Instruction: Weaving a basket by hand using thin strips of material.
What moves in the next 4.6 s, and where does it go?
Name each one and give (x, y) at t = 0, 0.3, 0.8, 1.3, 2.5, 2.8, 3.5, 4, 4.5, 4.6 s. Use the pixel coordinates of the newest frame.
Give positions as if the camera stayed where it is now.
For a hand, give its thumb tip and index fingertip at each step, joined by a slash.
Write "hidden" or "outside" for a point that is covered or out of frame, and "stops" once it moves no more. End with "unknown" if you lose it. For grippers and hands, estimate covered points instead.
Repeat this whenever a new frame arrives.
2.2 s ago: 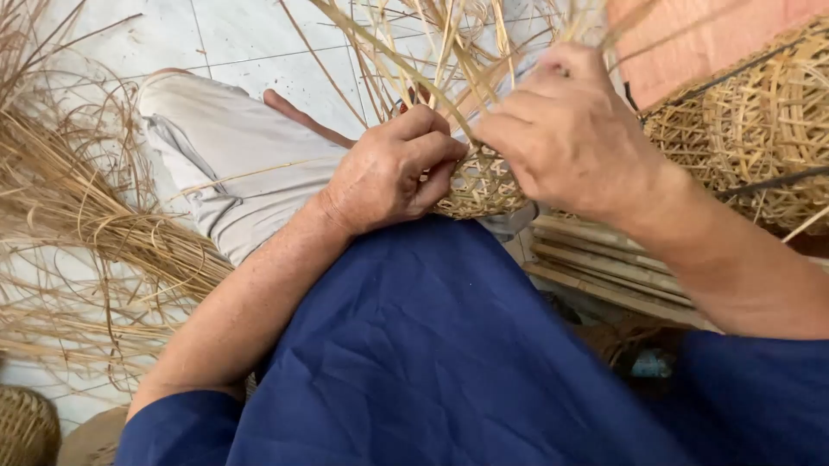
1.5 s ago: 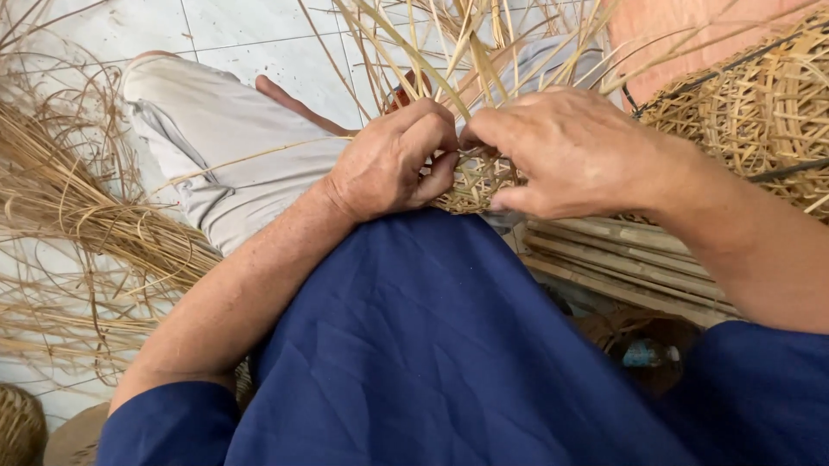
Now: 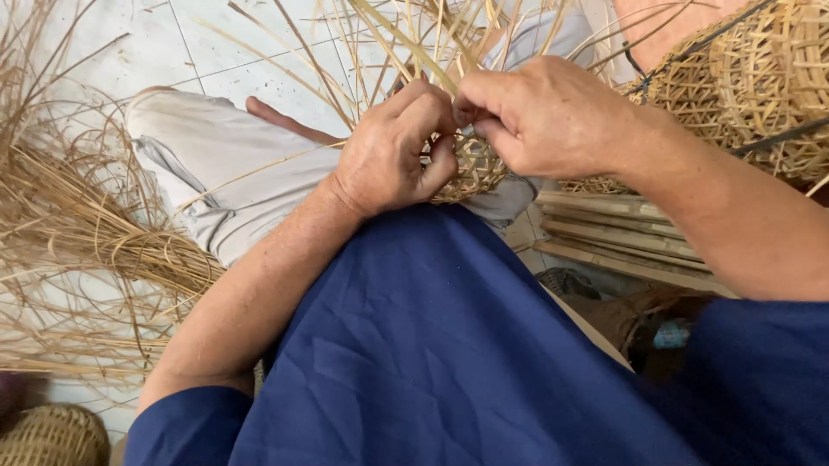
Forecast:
small unfinished woven basket with long loose strips: (466, 166) (468, 169) (437, 166) (442, 167) (436, 169) (434, 172) (426, 172) (426, 178) (415, 177) (414, 178)
left hand: (435, 142)/(443, 131) (439, 148)/(445, 136) (334, 167)/(328, 102) (425, 111)/(415, 110) (412, 172)/(351, 122) (323, 92)/(313, 48) (380, 78)/(363, 84) (394, 155)/(364, 125) (433, 74)/(340, 85) (460, 133)/(341, 123)
right hand: (483, 126)/(477, 117) (474, 142)/(466, 151) (464, 145)/(466, 157) (461, 144)/(460, 151) (454, 143)/(451, 157) (449, 146)/(455, 159) (441, 145)/(428, 160) (440, 161)/(431, 168) (441, 162)/(459, 174) (441, 168)/(418, 157)

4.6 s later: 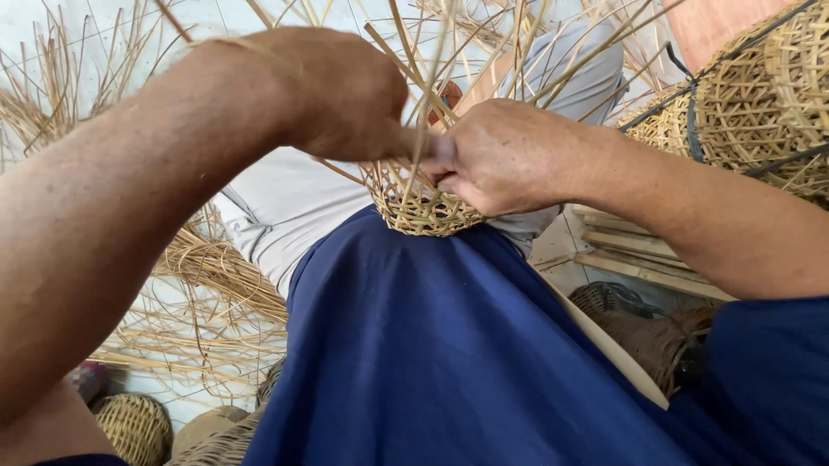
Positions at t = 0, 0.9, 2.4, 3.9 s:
left hand: (459, 153)/(353, 148) (422, 187)/(388, 161) (305, 260)/(301, 258) (468, 136)/(479, 101)
right hand: (452, 184)/(432, 174) (448, 187)/(447, 189) (456, 176)/(447, 196) (437, 202)/(443, 194)

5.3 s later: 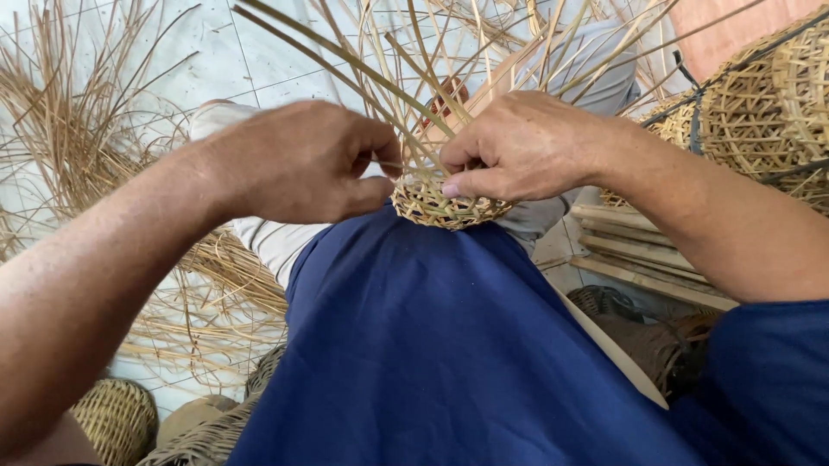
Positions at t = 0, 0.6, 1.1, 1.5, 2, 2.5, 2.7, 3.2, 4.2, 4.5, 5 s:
small unfinished woven basket with long loose strips: (446, 192) (449, 187) (449, 183) (466, 188) (478, 177) (473, 183) (468, 184) (475, 184) (469, 189) stops
left hand: (387, 185)/(393, 173) (339, 228)/(329, 228) (372, 203)/(372, 162) (428, 191)/(453, 165) (432, 159)/(424, 160) (452, 161)/(457, 150) (437, 190)/(453, 150) (452, 182)/(461, 163) (439, 180)/(466, 167) (451, 179)/(453, 164) (449, 175)/(436, 176)
right hand: (446, 193)/(494, 182) (452, 192)/(505, 183) (456, 179)/(512, 164) (480, 193)/(489, 195) (483, 171)/(490, 168) (475, 205)/(493, 146) (469, 214)/(479, 146) (481, 209)/(483, 149) (499, 199)/(498, 155) (497, 153)/(468, 154) (513, 184)/(474, 166)

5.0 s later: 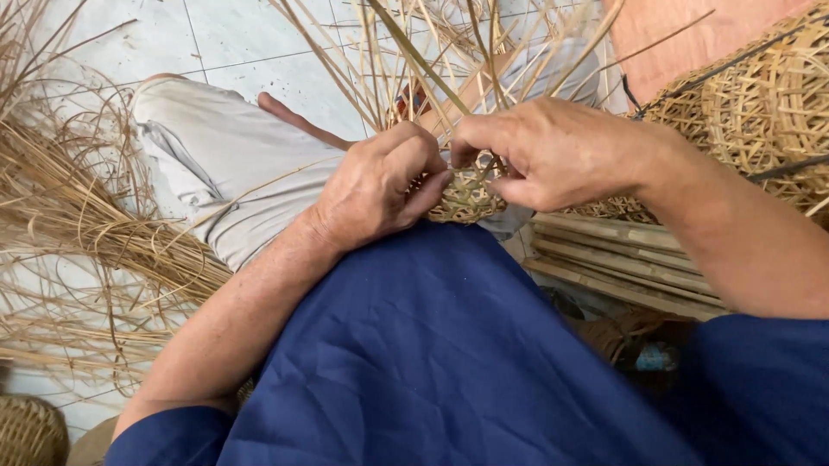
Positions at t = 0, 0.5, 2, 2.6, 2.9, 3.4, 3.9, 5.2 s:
small unfinished woven basket with long loose strips: (464, 188) (460, 185) (456, 181) (455, 179) (459, 177) (459, 180) (454, 169) (450, 171)
left hand: (445, 170)/(433, 170) (429, 166)/(432, 167) (440, 135)/(419, 124) (336, 253)/(288, 270) (320, 72)/(316, 132) (432, 177)/(429, 134) (440, 172)/(451, 103) (430, 146)/(448, 131)
right hand: (502, 184)/(464, 164) (495, 180)/(454, 151) (462, 160)/(465, 168) (468, 158)/(450, 166) (479, 158)/(471, 173) (480, 172)/(481, 164) (475, 162)/(479, 155) (462, 181)/(472, 153)

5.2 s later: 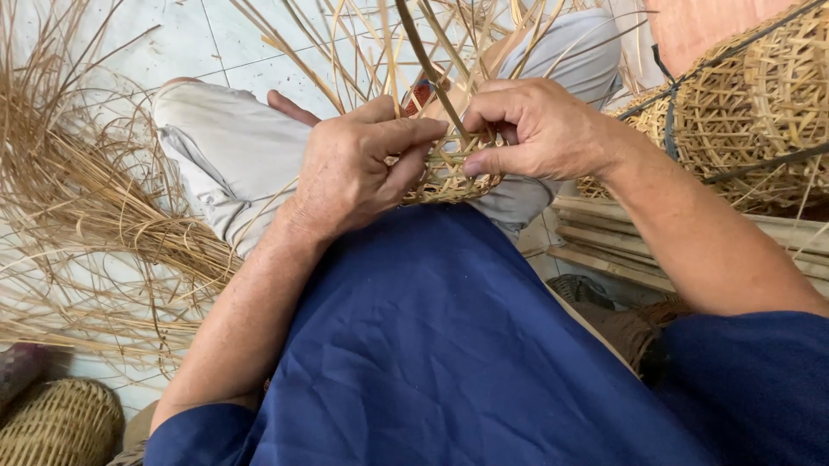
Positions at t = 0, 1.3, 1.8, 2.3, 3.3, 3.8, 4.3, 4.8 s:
small unfinished woven basket with long loose strips: (448, 166) (460, 174) (455, 174) (451, 178) (454, 176) (451, 180) (457, 181) (436, 160)
left hand: (424, 142)/(443, 124) (442, 152)/(450, 144) (438, 151)/(450, 142) (436, 150)/(438, 142) (432, 161)/(435, 153) (426, 163)/(416, 152) (436, 158)/(450, 142) (289, 80)/(270, 78)
right hand: (463, 175)/(473, 145) (441, 135)/(448, 78) (455, 162)/(437, 77) (474, 164)/(440, 151) (486, 137)/(464, 147) (494, 145)/(487, 157) (479, 164)/(477, 157) (475, 151)/(475, 155)

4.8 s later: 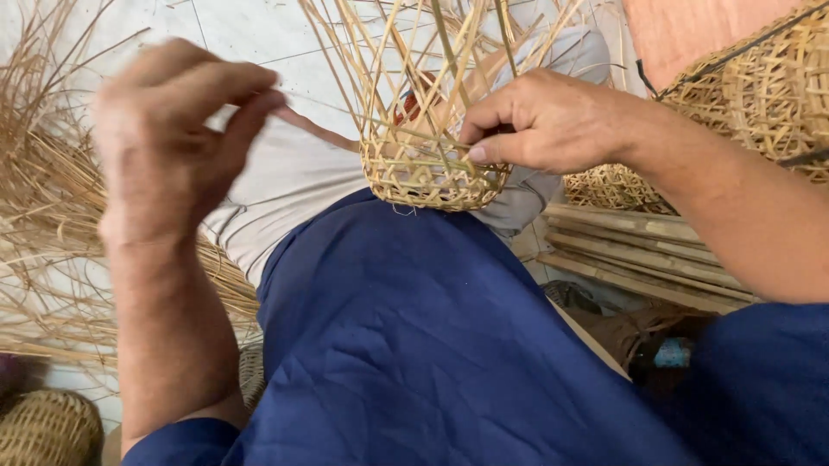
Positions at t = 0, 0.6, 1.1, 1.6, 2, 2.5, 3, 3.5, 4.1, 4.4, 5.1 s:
small unfinished woven basket with long loose strips: (433, 166) (436, 168) (435, 176) (446, 179) (429, 177) (418, 171) (438, 172) (440, 174) stops
left hand: (290, 84)/(271, 82) (371, 146)/(389, 111) (382, 125)/(346, 142) (405, 189)/(353, 190) (354, 279)/(313, 288) (348, 106)/(329, 63) (401, 148)/(423, 130) (420, 154)/(428, 146) (418, 149)/(444, 132) (424, 161)/(445, 134) (420, 149)/(438, 134)
right hand: (472, 158)/(471, 162) (446, 162)/(446, 167) (439, 167)/(438, 170) (441, 165)/(433, 176) (441, 169)/(420, 174) (435, 167)/(480, 170) (448, 164)/(454, 167) (454, 165)/(470, 170) (464, 159)/(468, 159) (470, 158)/(463, 154) (481, 139)/(456, 129)

